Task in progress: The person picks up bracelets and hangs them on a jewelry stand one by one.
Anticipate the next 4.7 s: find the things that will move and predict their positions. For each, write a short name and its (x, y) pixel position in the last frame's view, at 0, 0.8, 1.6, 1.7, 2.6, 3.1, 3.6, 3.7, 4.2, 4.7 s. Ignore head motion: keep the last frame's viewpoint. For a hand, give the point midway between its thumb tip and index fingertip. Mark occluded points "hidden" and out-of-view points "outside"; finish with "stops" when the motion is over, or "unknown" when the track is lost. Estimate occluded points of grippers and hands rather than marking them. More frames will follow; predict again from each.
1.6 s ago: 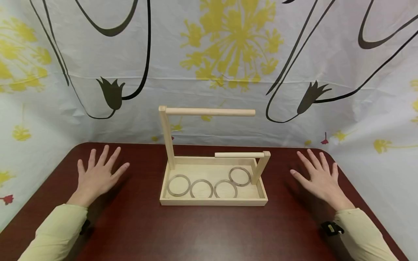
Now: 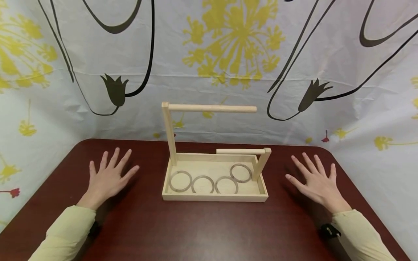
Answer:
left hand: (137, 159) (161, 163) (177, 173) (177, 173) (179, 174) stops
right hand: (294, 166) (287, 165) (281, 170) (280, 171) (259, 180) (244, 182) (229, 185) (226, 186) (213, 185) (201, 181)

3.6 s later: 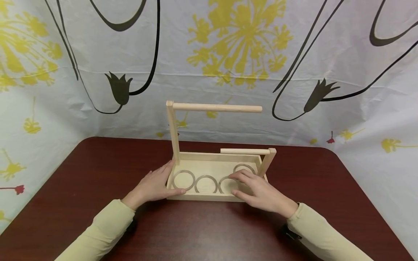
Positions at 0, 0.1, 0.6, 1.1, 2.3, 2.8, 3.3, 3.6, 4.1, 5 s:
translucent pinkish bangle bracelet: (184, 181) (184, 181) (184, 181) (184, 181) (184, 181) (184, 181) (184, 180) (184, 179) (183, 180) (188, 172)
right hand: (233, 186) (230, 186) (217, 186) (204, 181) (187, 175) (185, 176) (184, 181) (183, 180) (182, 181) (188, 170)

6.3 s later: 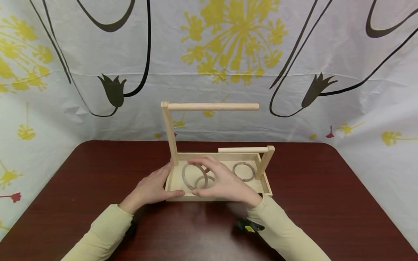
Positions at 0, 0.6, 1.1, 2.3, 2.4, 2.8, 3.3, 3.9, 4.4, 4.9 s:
translucent pinkish bangle bracelet: (195, 177) (212, 173) (231, 160) (252, 143) (252, 140) (259, 129) (265, 119) (257, 113) (247, 112) (236, 113)
right hand: (194, 177) (211, 173) (231, 161) (252, 142) (253, 139) (260, 128) (267, 118) (258, 108) (248, 110) (240, 110)

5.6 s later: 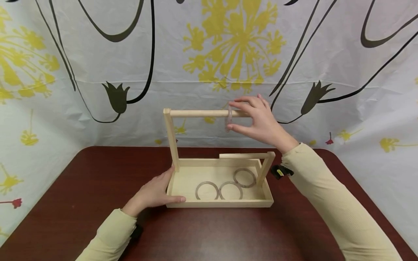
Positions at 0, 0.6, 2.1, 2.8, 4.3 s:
translucent pinkish bangle bracelet: (229, 119) (219, 120) (196, 121) stops
right hand: (233, 115) (222, 117) (218, 128) (231, 160) (230, 188)

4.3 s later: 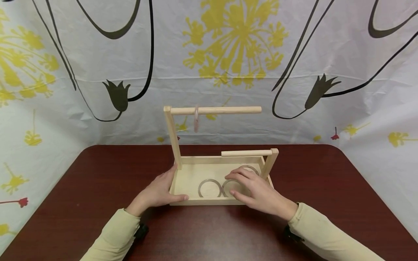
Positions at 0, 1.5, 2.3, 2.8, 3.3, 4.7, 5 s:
translucent pinkish bangle bracelet: (210, 189) (210, 189) (203, 189) (199, 187) (198, 186) stops
right hand: (232, 185) (215, 188) (206, 185) (200, 181) stops

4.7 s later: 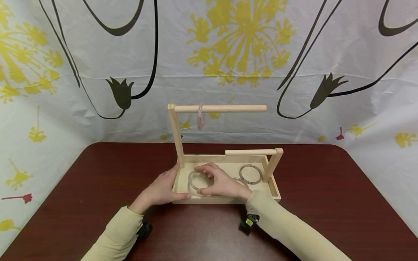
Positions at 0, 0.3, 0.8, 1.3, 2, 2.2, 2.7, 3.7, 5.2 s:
translucent pinkish bangle bracelet: (200, 182) (201, 182) (207, 182) (220, 183) (244, 182) (250, 182) (261, 181) (276, 171) (277, 136)
right hand: (199, 181) (201, 181) (207, 182) (219, 184) (245, 182) (251, 183) (262, 181) (278, 170) (279, 134)

